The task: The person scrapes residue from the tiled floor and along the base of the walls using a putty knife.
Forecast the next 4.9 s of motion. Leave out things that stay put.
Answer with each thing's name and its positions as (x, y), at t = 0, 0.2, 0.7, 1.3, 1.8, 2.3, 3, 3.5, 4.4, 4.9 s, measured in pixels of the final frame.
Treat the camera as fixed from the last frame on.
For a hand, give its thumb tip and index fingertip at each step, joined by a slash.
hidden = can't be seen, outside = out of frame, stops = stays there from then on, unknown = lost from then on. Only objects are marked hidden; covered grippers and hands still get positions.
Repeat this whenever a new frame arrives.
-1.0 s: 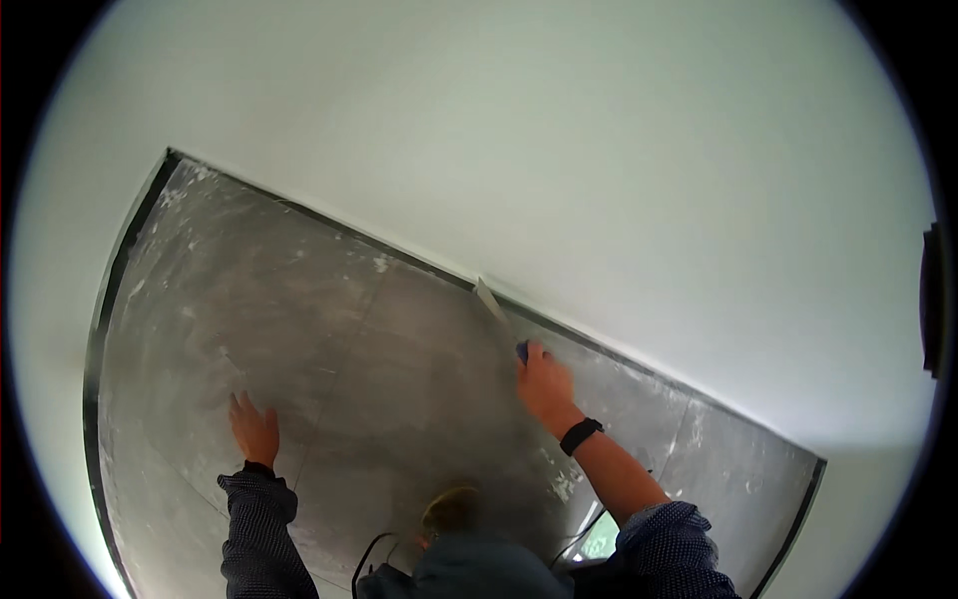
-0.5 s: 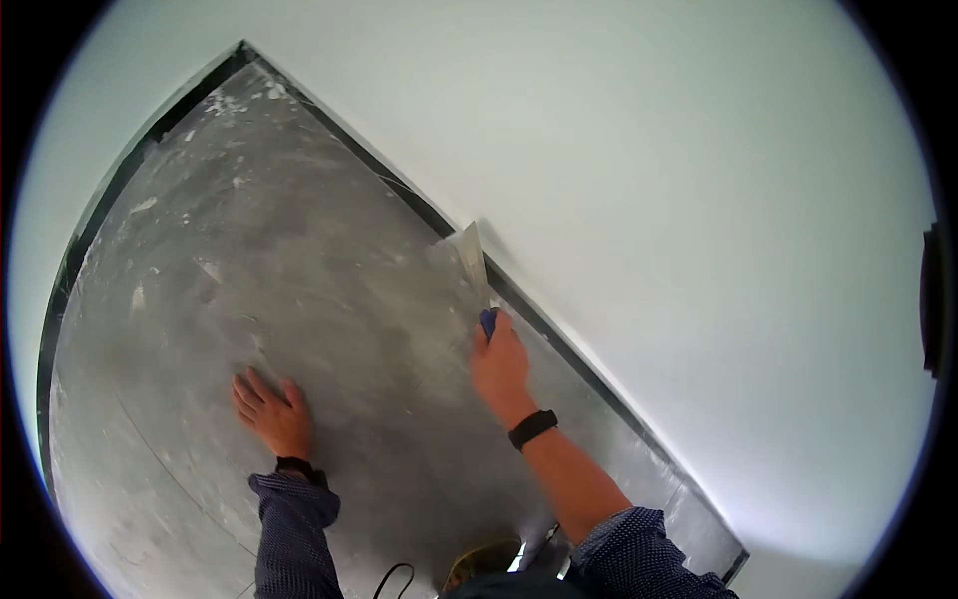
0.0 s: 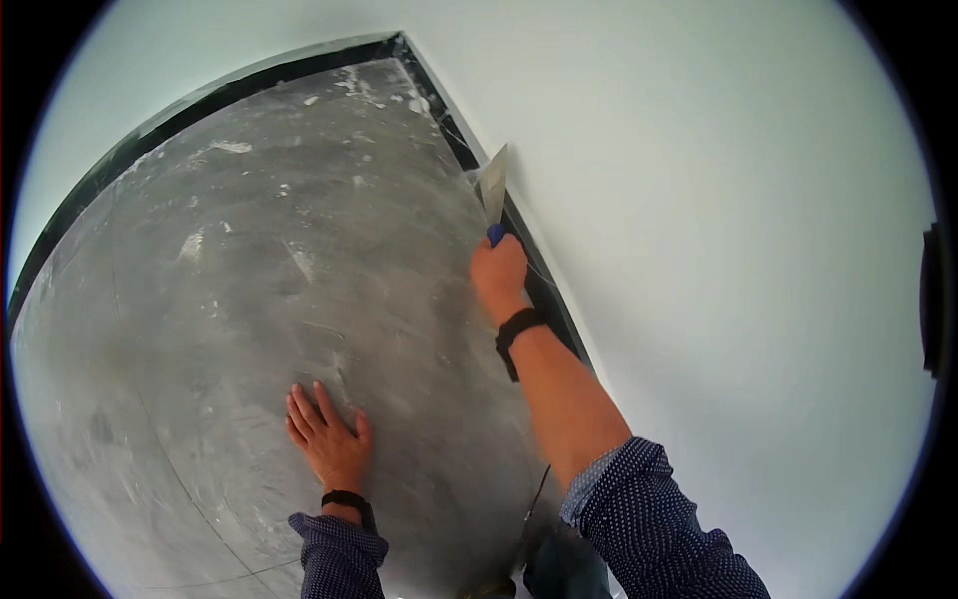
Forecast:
putty knife with blue handle: (494, 210) (481, 173) (451, 129) (432, 117) (447, 111) (586, 425) (515, 461) (565, 514) outside outside
left hand: (354, 415)/(314, 385) (364, 417)/(322, 386) (368, 432)/(324, 400) (372, 437)/(327, 406) (363, 434)/(320, 398) (347, 422)/(311, 388) unknown
right hand: (485, 241)/(495, 246) (468, 204)/(472, 216) (446, 150)/(446, 168) (432, 145)/(445, 157) (445, 137)/(448, 156) (585, 456)/(590, 458) (524, 473)/(511, 493) (567, 534)/(564, 546) outside outside

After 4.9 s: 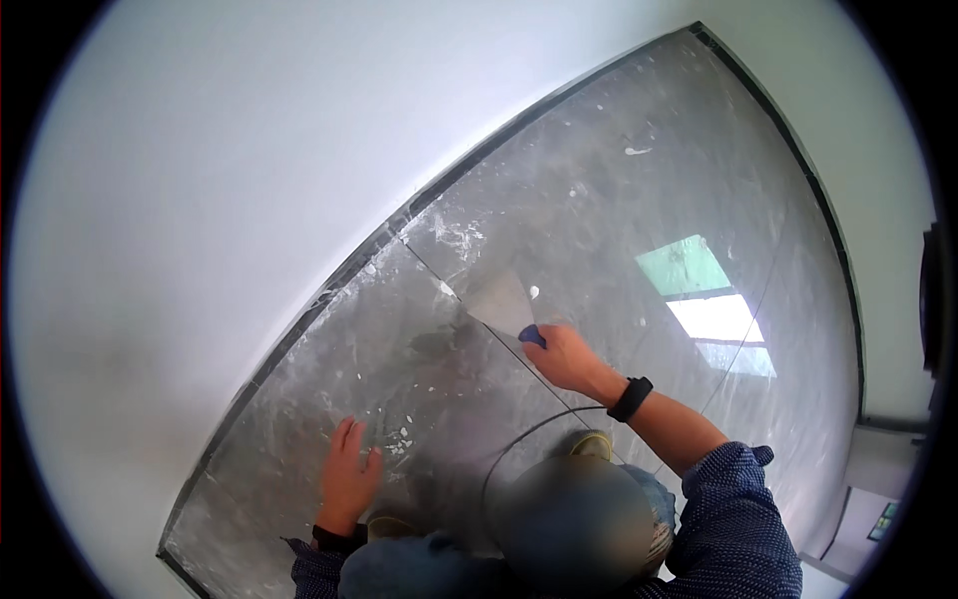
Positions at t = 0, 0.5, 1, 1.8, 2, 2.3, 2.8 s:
putty knife with blue handle: (513, 319) (519, 352) (542, 342) (575, 397) (543, 320) (466, 331) (435, 373)
left hand: (373, 454)/(360, 426) (373, 460)/(356, 435) (381, 441)/(370, 415) (371, 443)/(362, 419) (374, 439)/(368, 414) (372, 417)/(368, 388) (394, 409)/(394, 374)
right hand: (523, 338)/(531, 342) (538, 383)/(540, 383) (546, 369)/(548, 380) (575, 419)/(570, 415) (540, 347)/(534, 358) (444, 361)/(436, 382) (434, 422)/(441, 416)

